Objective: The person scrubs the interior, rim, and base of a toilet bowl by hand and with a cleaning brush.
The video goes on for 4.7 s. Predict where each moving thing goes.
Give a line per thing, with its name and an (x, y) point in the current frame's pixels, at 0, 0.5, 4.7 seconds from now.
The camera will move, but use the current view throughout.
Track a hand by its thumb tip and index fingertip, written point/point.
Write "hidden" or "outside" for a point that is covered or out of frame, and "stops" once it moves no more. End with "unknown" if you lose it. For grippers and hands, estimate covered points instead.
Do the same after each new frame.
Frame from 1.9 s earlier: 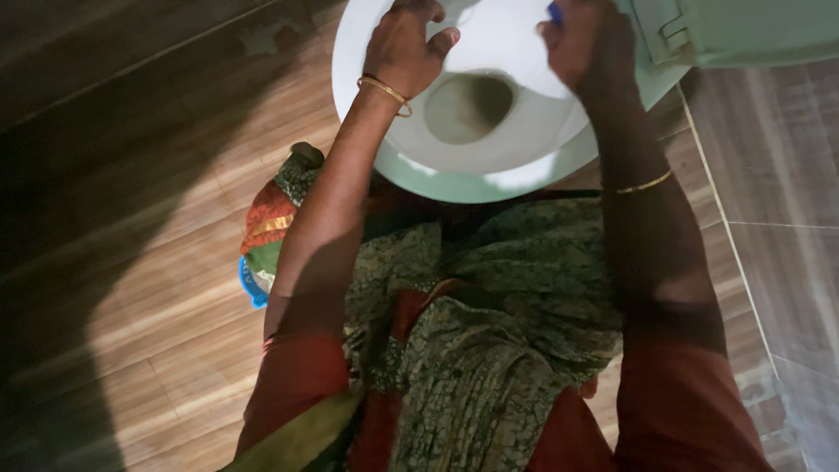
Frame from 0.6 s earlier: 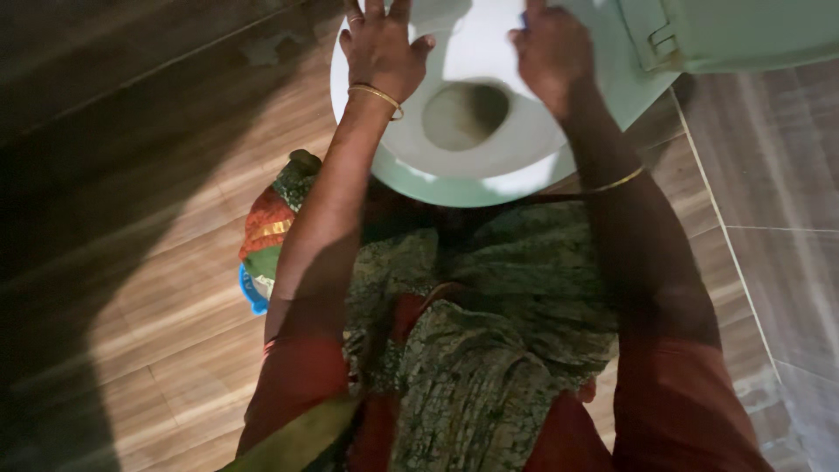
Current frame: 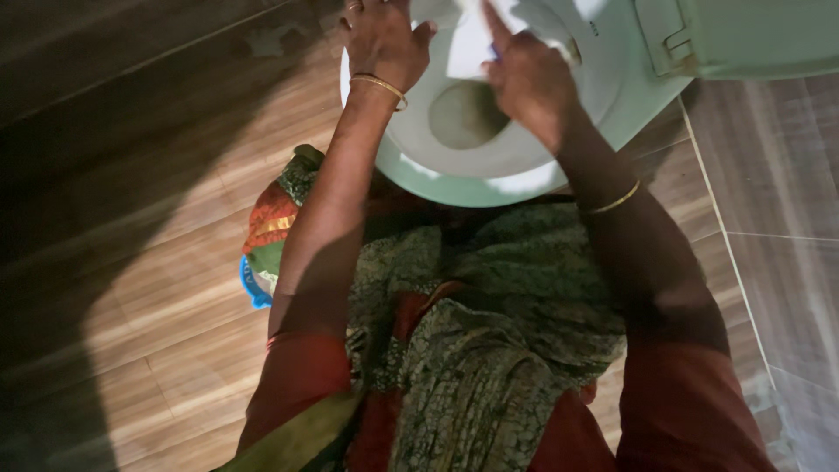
white toilet brush with blue handle: (485, 20) (532, 18) (694, 164)
right hand: (487, 67)/(489, 3) (520, 42)/outside (717, 214)/(730, 159)

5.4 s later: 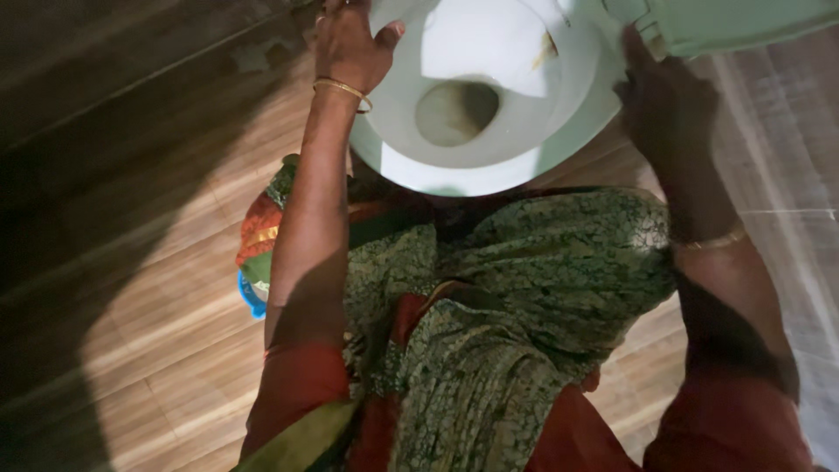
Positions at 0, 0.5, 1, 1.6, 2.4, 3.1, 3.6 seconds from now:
white toilet brush with blue handle: (627, 31) (451, 3) outside outside (581, 2) (544, 22) (463, 35)
left hand: (399, 25)/outside (390, 25)/outside (390, 27)/outside (389, 26)/outside (391, 27)/outside (391, 21)/(362, 3) (394, 18)/(365, 6)
right hand: (620, 84)/(633, 31) (467, 59)/outside (504, 37)/outside (535, 37)/outside (607, 27)/(591, 7) (563, 43)/(554, 30) (488, 64)/(486, 32)

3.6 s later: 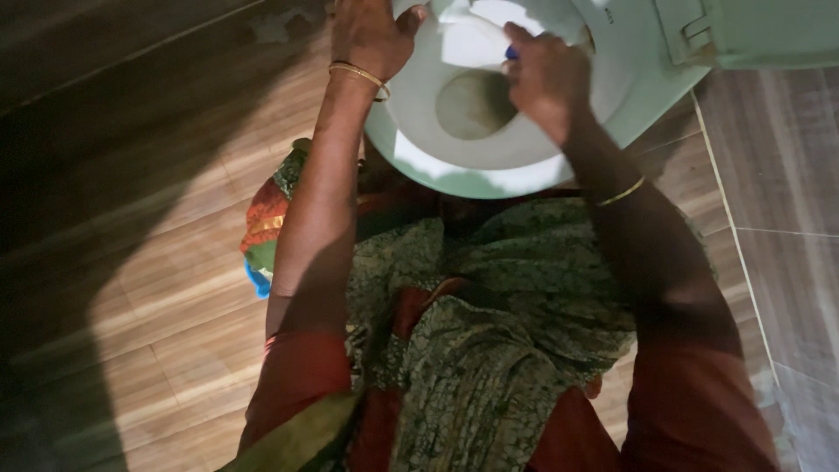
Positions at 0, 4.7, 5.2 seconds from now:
white toilet brush with blue handle: (493, 33) (452, 93) hidden
right hand: (517, 65)/(517, 31) (475, 102)/(479, 87) (625, 8)/(640, 5)

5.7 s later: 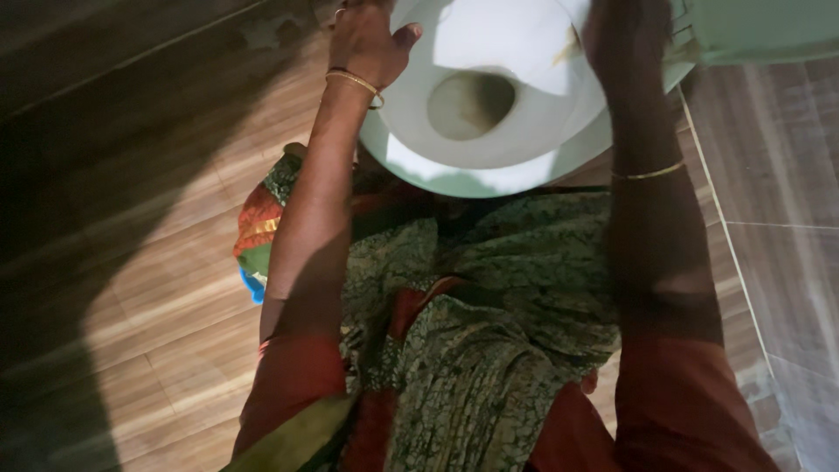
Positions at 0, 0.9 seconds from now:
left hand: (418, 30)/outside (397, 9)/outside
right hand: (606, 3)/(603, 11) (555, 12)/(566, 6)

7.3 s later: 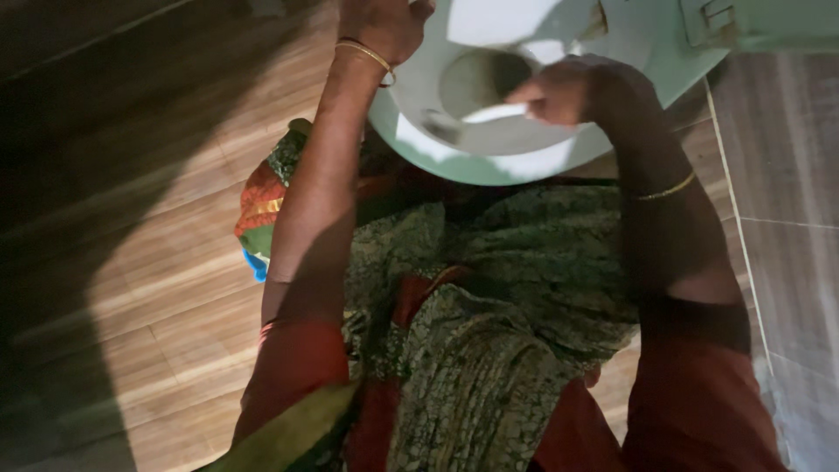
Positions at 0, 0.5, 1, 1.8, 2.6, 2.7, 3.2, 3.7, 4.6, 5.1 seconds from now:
white toilet brush with blue handle: (505, 111) (484, 39) (470, 86) (487, 87) (491, 76) (489, 74) (491, 71) (500, 73) outside outside
right hand: (526, 110)/(507, 100) (499, 60)/(492, 44) (499, 96)/(484, 76) (324, 310)/(306, 311) (296, 422)/(258, 436) (293, 420)/(259, 434) (294, 417)/(257, 421) (392, 147)/(386, 152) (599, 12)/outside outside

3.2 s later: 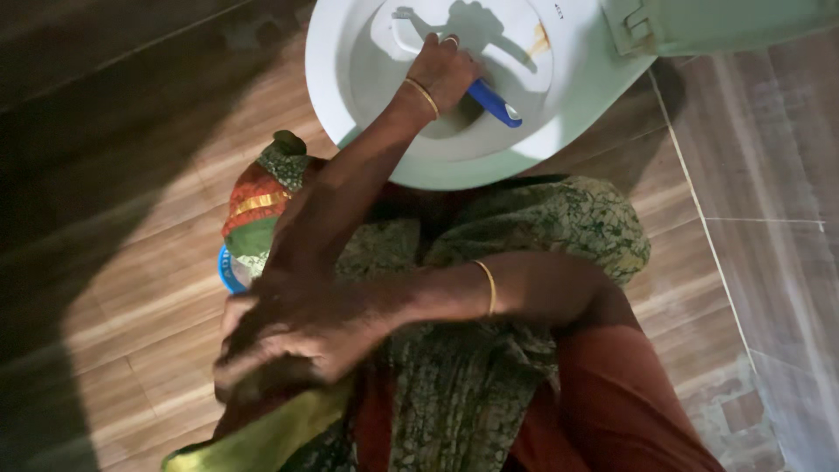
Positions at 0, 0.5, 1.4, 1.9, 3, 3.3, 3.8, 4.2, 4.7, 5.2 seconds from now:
white toilet brush with blue handle: (459, 76) (466, 76) outside outside outside outside outside (452, 3) (440, 26) (431, 16)
left hand: (461, 75)/(464, 73) (465, 70)/(471, 62) (424, 74)/(423, 16) (422, 79)/(416, 25) (423, 79)/(416, 32) (417, 76)/(408, 34) (411, 70)/(397, 35) (443, 30)/(444, 38) (452, 26)/(458, 38) (442, 24)/(448, 30)
right hand: (267, 386)/(229, 387) (362, 130)/(357, 134) (549, 18)/outside (531, 7)/outside (586, 6)/outside (488, 27)/outside (509, 17)/outside (458, 53)/outside (500, 168)/(480, 116) (482, 269)/(465, 226)

